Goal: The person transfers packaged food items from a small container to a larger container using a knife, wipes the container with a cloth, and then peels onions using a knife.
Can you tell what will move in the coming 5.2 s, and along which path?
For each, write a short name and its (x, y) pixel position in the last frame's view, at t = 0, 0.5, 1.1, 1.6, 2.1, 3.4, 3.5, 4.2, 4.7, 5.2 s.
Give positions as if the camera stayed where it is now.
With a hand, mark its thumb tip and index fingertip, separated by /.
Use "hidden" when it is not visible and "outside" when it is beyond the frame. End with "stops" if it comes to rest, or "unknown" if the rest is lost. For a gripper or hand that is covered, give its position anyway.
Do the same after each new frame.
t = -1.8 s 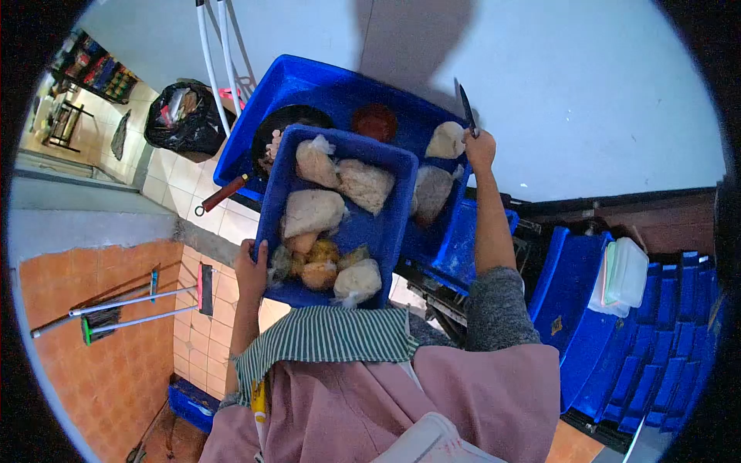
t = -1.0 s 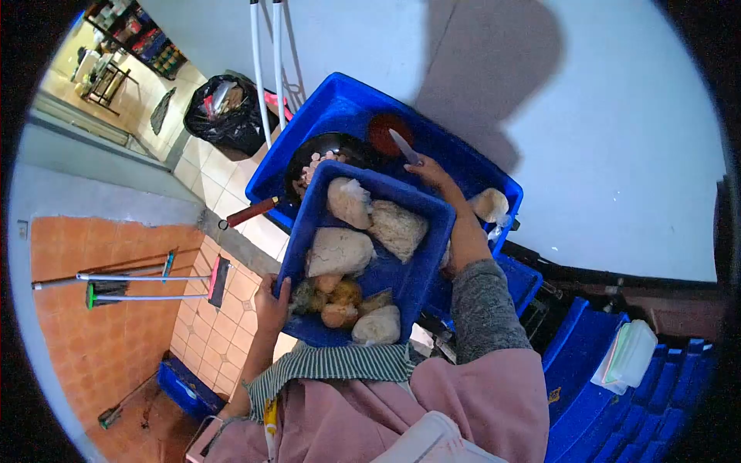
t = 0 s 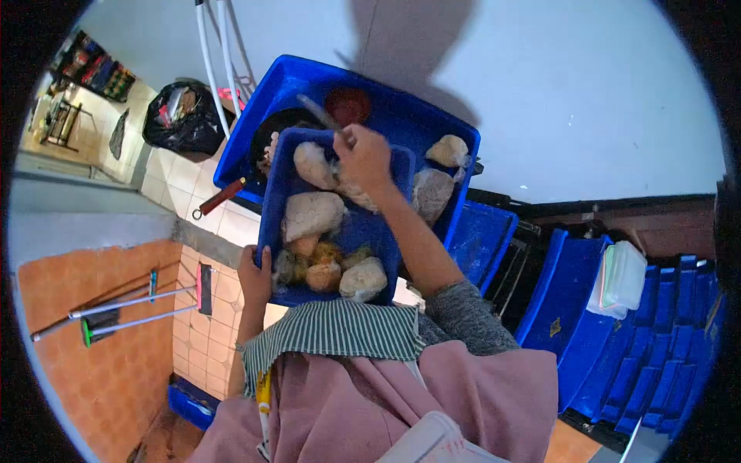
small blue plastic tub: (336, 218) (334, 220) (335, 218) (334, 216) (335, 216) (335, 211) (335, 212) (322, 212) (318, 210) (311, 211)
kitchen knife: (325, 118) (300, 132) (435, 83) (375, 126) (322, 171) (334, 183) (337, 185) (455, 80) (416, 114) (444, 122)
pale peach food bag: (314, 164) (311, 164) (419, 118) (417, 126) (415, 133) stops
bag of beige noodles: (357, 191) (373, 182) (357, 185) (358, 184) (370, 183) (445, 159) stops
large white food bag: (314, 214) (313, 214) (312, 215) (313, 213) (315, 211) (312, 208) (311, 208) (423, 116) (405, 140) (405, 153)
round white food bag: (362, 279) (364, 280) (362, 279) (362, 278) (363, 275) (360, 273) (363, 272) (359, 267) (357, 265) (356, 260)
small olive-brown food bag: (357, 255) (357, 257) (356, 257) (356, 256) (356, 253) hidden hidden (348, 244) (344, 243) (341, 239)
small yellow food bag: (326, 252) (324, 254) (324, 253) (324, 252) (326, 250) (323, 246) (324, 246) (318, 246) (313, 244) (310, 242)
squarish orange food bag: (303, 244) (303, 246) (301, 246) (302, 245) (304, 241) (303, 238) (303, 238) (288, 233) (285, 231) (280, 232)
right hand: (331, 140)/(343, 140) (312, 150)/(317, 143) (424, 103)/(427, 111) (395, 127)/(403, 123) (344, 176)/(347, 175) (340, 208)/(343, 202) (342, 210)/(347, 206) (445, 105)/(446, 113) (405, 129)/(416, 134) (427, 136)/(439, 144)

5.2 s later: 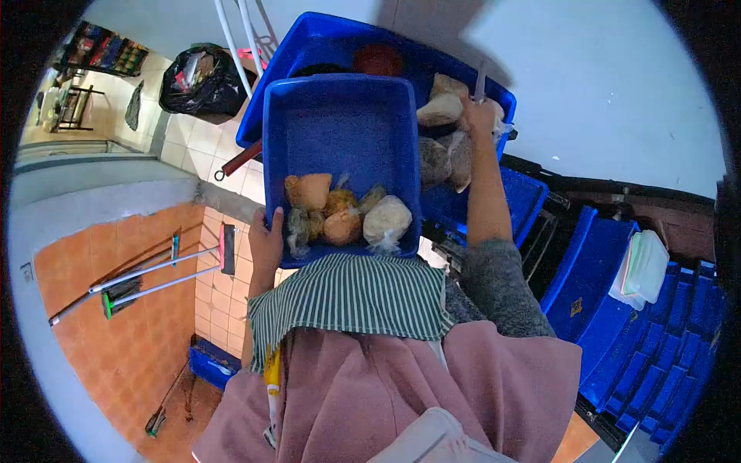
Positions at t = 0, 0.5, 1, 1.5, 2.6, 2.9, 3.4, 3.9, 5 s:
small blue plastic tub: (342, 168) (341, 164) (341, 167) (337, 167) (311, 166) stops
kitchen knife: (480, 83) (365, 227) (371, 200) (376, 175) (390, 138) (421, 125) (343, 190) (338, 174) (334, 170)
round white food bag: (387, 220) (383, 215) (463, 196) (453, 197) stops
small olive-brown food bag: (372, 198) (372, 193) (376, 207) (374, 207) (387, 167) (414, 163) (406, 172) (398, 180) (398, 180)
small yellow food bag: (339, 200) (343, 203) (340, 207) (338, 209) (323, 208) (323, 206) (330, 207) (337, 209) (347, 192)
round orange food bag: (342, 227) (342, 223) (342, 224) (342, 226) (325, 226) (323, 225) (335, 222) (347, 224) (361, 223)
squarish orange food bag: (308, 190) (307, 188) (307, 190) (305, 190) (281, 199) (279, 200) (291, 196) (301, 196) (313, 192)
dark green food bag: (299, 228) (301, 226) (301, 226) (301, 228) (287, 237) (285, 238) (294, 233) (309, 233) (323, 228)
left hand: (278, 209)/(273, 216) (280, 205)/(274, 216) (278, 207)/(273, 215) (279, 209)/(275, 218) (262, 236)/(258, 233) (258, 237)/(255, 235) (261, 236)/(259, 231) (264, 241)/(261, 238) (266, 241)/(263, 235)
right hand: (463, 96)/(474, 105) (397, 231)/(389, 217) (482, 208)/(486, 196) (379, 206)/(391, 191) (395, 165)/(407, 166) (422, 149)/(432, 149) (347, 211)/(359, 185) (339, 209)/(350, 174) (343, 200)/(352, 168)

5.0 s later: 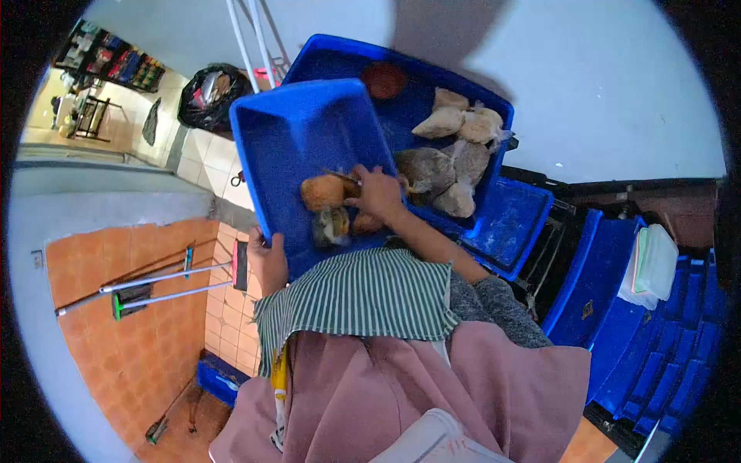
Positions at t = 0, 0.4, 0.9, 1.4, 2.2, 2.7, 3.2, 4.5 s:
small blue plastic tub: (317, 171) (317, 172) (317, 168) (328, 159) (321, 165) (322, 164) (323, 170) (308, 158)
kitchen knife: (343, 175) (335, 166) (419, 115) (366, 192) (390, 178) (448, 111) (331, 168) (341, 187)
small yellow food bag: (352, 186) (351, 184) (394, 145) (442, 138) (442, 138) hidden hidden hidden
round orange food bag: (367, 221) (368, 218) (363, 213) (368, 210) (378, 198) (440, 125) (450, 131) (450, 131)
squarish orange food bag: (322, 192) (324, 191) (328, 184) (347, 174) (342, 176) (342, 179) (340, 182) (403, 142)
dark green food bag: (331, 226) (333, 224) (327, 220) (336, 212) (338, 215) (334, 219) (338, 221) (345, 206)
left hand: (277, 236)/(275, 231) (277, 234)/(275, 232) (275, 224)/(271, 225) (279, 211)/(274, 215) (275, 218)/(272, 221) (278, 218)/(273, 219) (277, 223)/(274, 224) (263, 218)/(259, 219)
right hand: (351, 202)/(359, 173) (356, 188)/(354, 164) (394, 154)/(413, 146) (383, 206)/(381, 186) (389, 186)/(393, 179) (443, 125)/(454, 128) (347, 193)/(355, 166) (360, 204)/(365, 189)

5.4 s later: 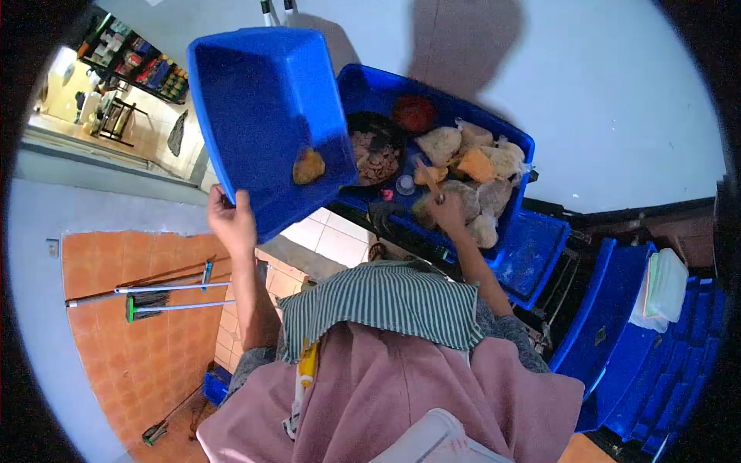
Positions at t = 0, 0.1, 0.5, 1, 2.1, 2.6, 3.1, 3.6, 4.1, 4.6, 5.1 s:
small blue plastic tub: (272, 130) (268, 114) (302, 109) (349, 134) (150, 142) (137, 112) (163, 77) (169, 77) (165, 76) (134, 73) (115, 100)
kitchen knife: (430, 182) (431, 192) (348, 153) (365, 173) (425, 174) (284, 144) (224, 85) (217, 76) (200, 73) (138, 76) (124, 92)
small yellow-brown food bag: (308, 166) (300, 151) (341, 145) (371, 195) (390, 207) (315, 184) hidden hidden hidden hidden hidden
left hand: (240, 190)/(238, 191) (239, 174)/(236, 174) (258, 172)/(253, 176) (296, 198)/(292, 197) (145, 189)/(144, 192) (141, 133)/(139, 136) (167, 103)/(164, 100) (168, 105)/(166, 105) (158, 103)/(157, 102) (131, 96)/(130, 96) (112, 104)/(113, 112)
right hand: (430, 200)/(438, 200) (429, 208)/(438, 210) (373, 168)/(375, 152) (385, 193)/(392, 187) (418, 192)/(432, 190) (275, 156)/(288, 151) (218, 94)/(227, 92) (211, 85)/(220, 82) (195, 79)/(199, 76) (136, 80)/(138, 79) (121, 94)/(124, 90)

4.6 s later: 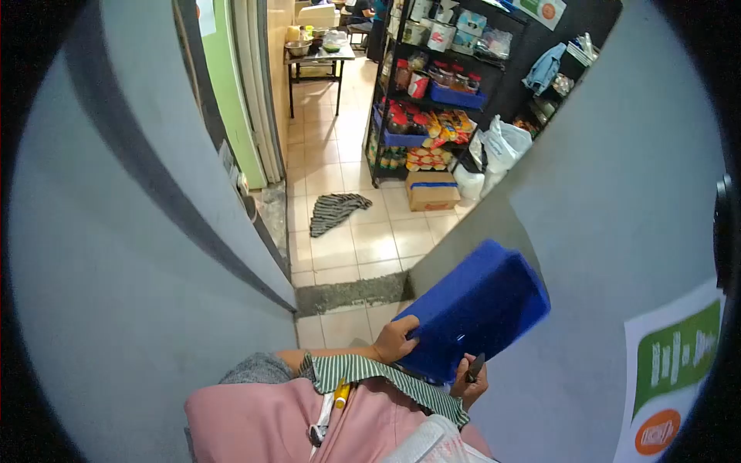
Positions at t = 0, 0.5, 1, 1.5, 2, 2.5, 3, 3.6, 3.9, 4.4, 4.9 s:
small blue plastic tub: (472, 313) (362, 150) (331, 90) (335, 59) (346, 31) (358, 25) (356, 26) (344, 30) (340, 31) (345, 28) (347, 31)
kitchen knife: (476, 367) (387, 176) (326, 87) (316, 55) (329, 28) (344, 24) (343, 28) (338, 34) (336, 32) stops
white tissue: hidden hidden hidden hidden hidden hidden (309, 12) (299, 19) (298, 9) (316, 2) (332, 9)
left hand: (418, 337)/(417, 328) (352, 155)/(339, 169) (324, 97)/(312, 103) (322, 60)/(321, 62) (333, 33)/(333, 35) (346, 27)/(347, 28) (349, 28)/(349, 31) (342, 32)/(342, 34) stops
right hand: (464, 360)/(466, 357) (382, 169)/(389, 162) (318, 89)/(318, 92) (317, 57)/(322, 58) (341, 21)/(344, 20) (353, 14)/(354, 15) (332, 17)/(331, 18) (297, 22)/(296, 22) (300, 10)/(297, 10) (320, 8)/(319, 8) (337, 19)/(335, 20)

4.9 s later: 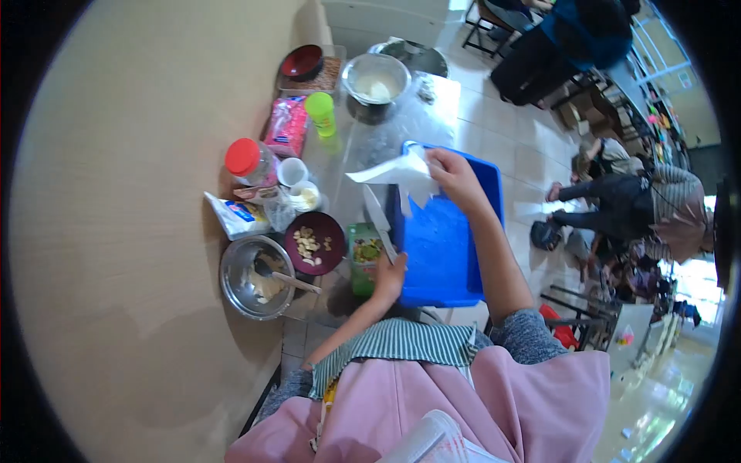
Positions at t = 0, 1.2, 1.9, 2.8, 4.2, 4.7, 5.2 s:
small blue plastic tub: (447, 227) (439, 225) (447, 231) (546, 304) (582, 248) (578, 229) (585, 220)
kitchen knife: (380, 223) (366, 219) (371, 216) (526, 271) (570, 204) (566, 184) (576, 178)
white tissue: (399, 176) (443, 204) (410, 228) (523, 305) (588, 252) (556, 245) (574, 225)
left hand: (403, 254)/(400, 253) (390, 247)/(388, 254) (392, 245)/(390, 252) (523, 314)/(516, 311) (563, 232)/(560, 233) (558, 207)/(556, 208) (569, 198)/(566, 199)
right hand: (428, 169)/(419, 161) (465, 201)/(466, 203) (399, 245)/(398, 223) (501, 308)/(501, 304) (560, 253)/(555, 246) (533, 258)/(529, 251) (547, 234)/(547, 224)

